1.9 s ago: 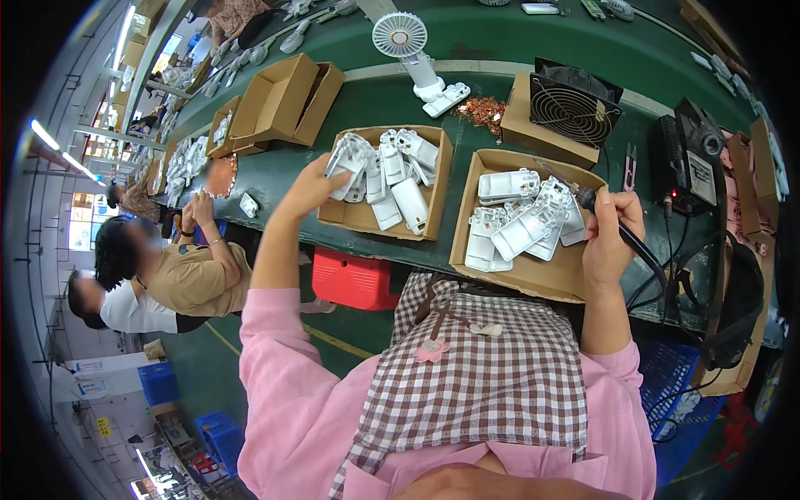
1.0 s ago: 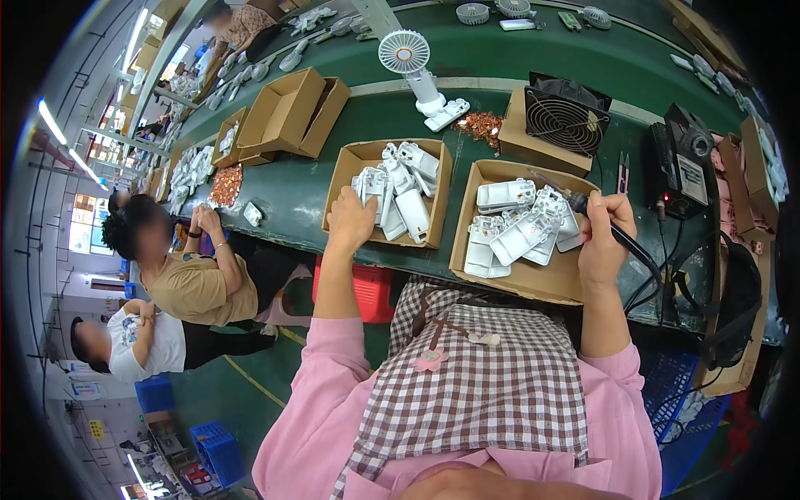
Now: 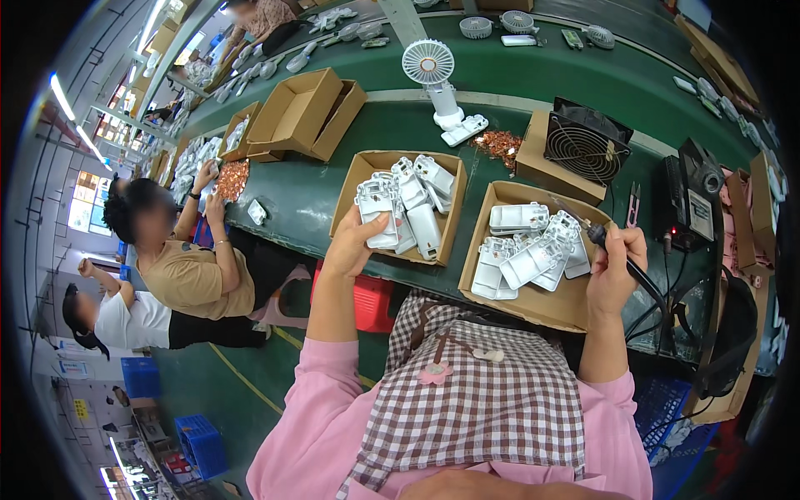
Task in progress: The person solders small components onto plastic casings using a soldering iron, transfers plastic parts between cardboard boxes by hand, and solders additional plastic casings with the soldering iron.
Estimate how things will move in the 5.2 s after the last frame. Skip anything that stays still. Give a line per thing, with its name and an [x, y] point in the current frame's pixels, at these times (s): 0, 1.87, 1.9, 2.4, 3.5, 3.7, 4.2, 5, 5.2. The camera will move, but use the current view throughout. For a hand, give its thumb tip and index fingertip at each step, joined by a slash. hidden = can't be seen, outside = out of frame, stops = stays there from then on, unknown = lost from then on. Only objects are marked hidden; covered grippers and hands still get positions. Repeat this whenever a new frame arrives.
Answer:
black soldering iron: [606, 241] [611, 246] [612, 247] [590, 252] [589, 251] [593, 252] [589, 250] [601, 256] [600, 254]
stack of white plastic casings: [378, 210] [445, 178] [459, 181] [521, 196] [520, 195] [521, 197] [524, 200] [527, 199] [526, 192]
left hand: [384, 213]/[383, 195] [451, 204]/[456, 160] [468, 207]/[470, 166] [536, 217]/[522, 185] [535, 216]/[523, 184] unknown
right hand: [615, 226]/[614, 242] [622, 233]/[620, 245] [623, 234]/[621, 246] [597, 247]/[599, 255] [593, 242]/[595, 253] [598, 243]/[600, 255] [593, 241]/[594, 251] [609, 251]/[609, 255] [608, 251]/[606, 255]

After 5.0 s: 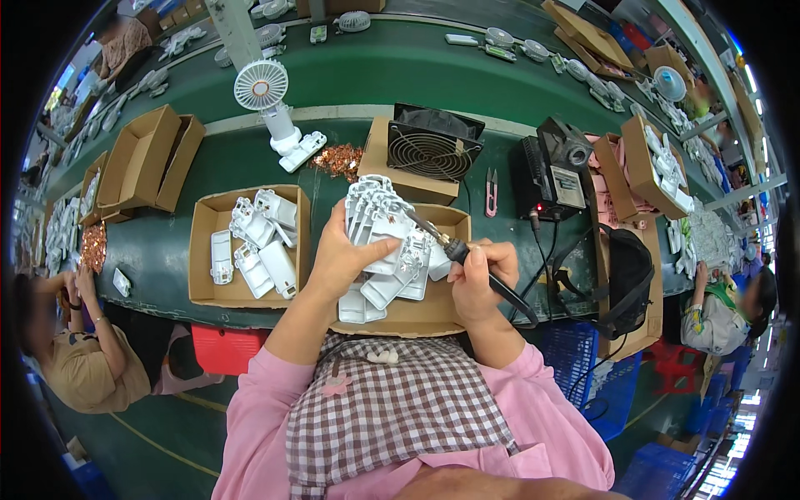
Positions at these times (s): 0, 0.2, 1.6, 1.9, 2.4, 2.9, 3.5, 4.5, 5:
black soldering iron: [465, 257] [464, 257] [444, 256] [444, 255] [444, 255] [444, 255] [450, 257] [438, 256] [439, 255]
left hand: [395, 240]/[372, 199] [390, 229]/[374, 201] [374, 224]/[367, 207] [374, 225]/[366, 207] [378, 228]/[368, 207] [378, 229]/[366, 207] [368, 221]/[370, 209] [370, 223]/[370, 214] [371, 228]/[368, 216]
right hand: [473, 251]/[474, 254] [472, 252]/[471, 255] [443, 248]/[451, 255] [447, 245]/[455, 257] [444, 246]/[451, 254] [446, 245]/[453, 254] [455, 252]/[460, 258] [436, 248]/[445, 256] [440, 248]/[447, 256]

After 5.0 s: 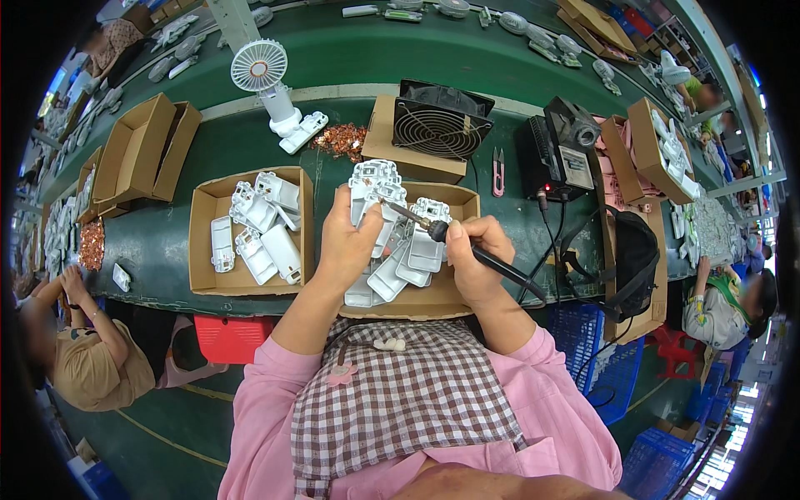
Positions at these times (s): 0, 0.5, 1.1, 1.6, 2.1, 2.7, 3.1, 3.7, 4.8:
black soldering iron: [449, 236] [447, 236] [466, 237] [452, 234] [449, 234] [450, 233] [449, 233] [477, 235] [447, 237]
left hand: [376, 209]/[373, 197] [379, 211]/[375, 196] [375, 201]/[383, 187] [377, 203]/[375, 196] [378, 204]/[374, 198] [381, 207]/[377, 199] [382, 209]/[378, 200] [390, 209]/[360, 186] [377, 206]/[384, 203]
right hand: [449, 228]/[456, 236] [448, 228]/[455, 236] [471, 232]/[480, 237] [454, 225]/[464, 237] [449, 225]/[461, 236] [453, 224]/[462, 235] [452, 224]/[460, 234] [484, 232]/[492, 236] [448, 229]/[458, 238]

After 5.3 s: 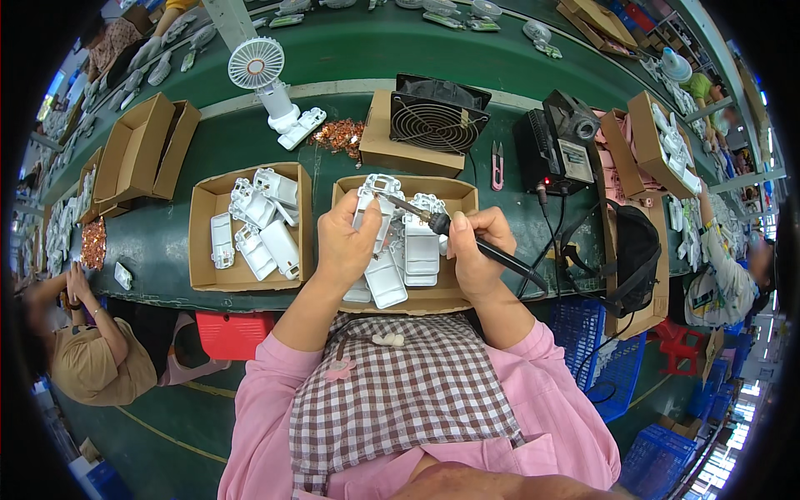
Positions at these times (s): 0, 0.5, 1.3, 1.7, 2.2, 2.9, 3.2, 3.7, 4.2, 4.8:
black soldering iron: [449, 227] [458, 226] [472, 225] [467, 224] [467, 223] [469, 223] [466, 222] [478, 225] [485, 224] [457, 227]
stack of white plastic casings: hidden hidden [272, 225] [272, 231] [251, 248] [250, 246] [251, 236] [236, 225] [387, 211] [379, 207]
left hand: [376, 204]/[384, 202] [381, 206]/[388, 204] [297, 232]/[272, 224] [291, 241]/[259, 230] [265, 260]/[247, 252] [256, 251]/[228, 252] [251, 243]/[228, 233] [230, 219]/[252, 196] [398, 211]/[398, 194] [386, 213]/[383, 201]

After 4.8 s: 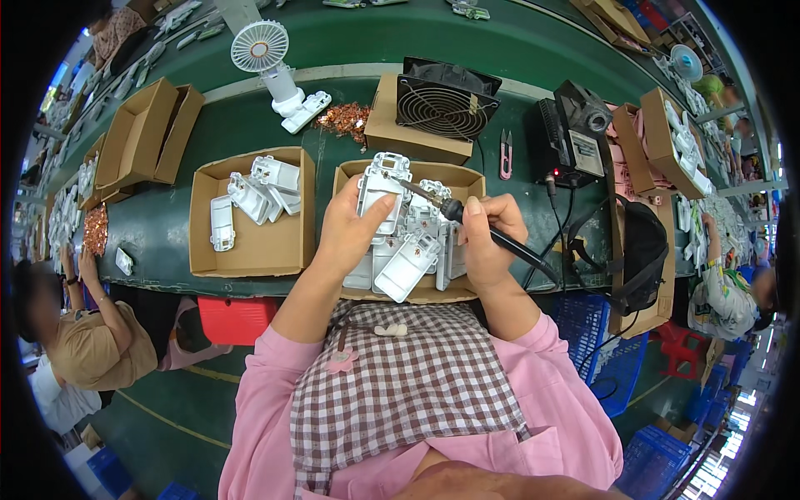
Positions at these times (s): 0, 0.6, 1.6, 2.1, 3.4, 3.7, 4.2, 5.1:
black soldering iron: [462, 215] [459, 215] [460, 213] [469, 219] [453, 217] [451, 216] [460, 218] [592, 224]
left hand: [390, 199]/[388, 187] [391, 201]/[388, 188] [393, 203]/[392, 187] [388, 197]/[379, 177] [375, 196]/[381, 181] [379, 197]/[386, 182] [379, 199]/[377, 178] [283, 260]/[284, 255]
right hand: [469, 204]/[475, 215] [466, 203]/[473, 215] [468, 201]/[474, 214] [481, 206]/[485, 219] [459, 204]/[464, 217] [455, 204]/[463, 217] [469, 205]/[475, 217] [602, 214]/[593, 227]

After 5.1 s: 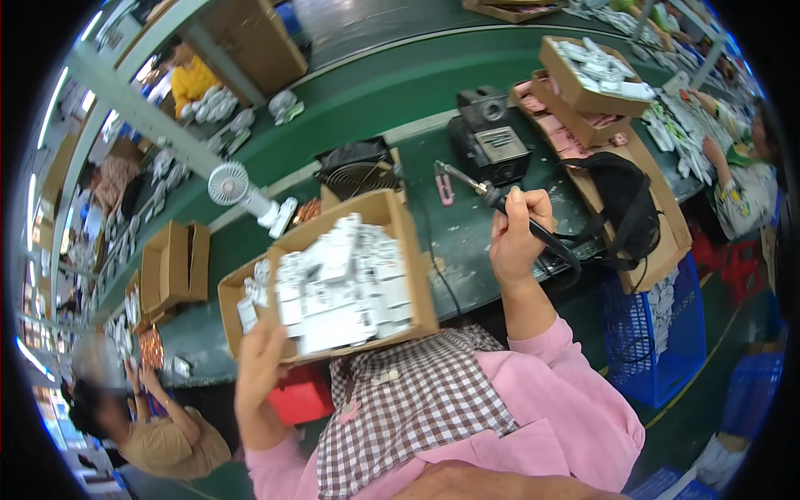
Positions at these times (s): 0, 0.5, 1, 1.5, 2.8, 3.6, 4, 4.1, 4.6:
black soldering iron: [502, 204] [535, 142] [493, 113] stops
cardboard box of white casings: [349, 278] [308, 84] [335, 104] [252, 158] stops
empty cardboard box: [164, 266] [164, 266] [164, 266] [164, 266] [387, 300] [411, 290] stops
bunch of white plastic casings: hidden hidden hidden hidden [246, 309] [256, 284] [265, 283] [258, 288] [265, 284]
left hand: [282, 328]/[286, 327] [250, 128]/[257, 138] [324, 125]/[326, 132] [198, 243]/[189, 251] [310, 325]/[312, 314] [267, 286]/[263, 291] [276, 289]/[275, 290] [276, 288]/[274, 286] [281, 286]/[258, 284]
right hand: [512, 190]/[514, 205] [538, 131]/[541, 146] [494, 111]/[504, 112] [499, 155]/[491, 138] [434, 270]/[426, 224] [385, 265]/[363, 239] [286, 278]/[284, 272] [279, 280]/[278, 275] [286, 276]/[284, 271]

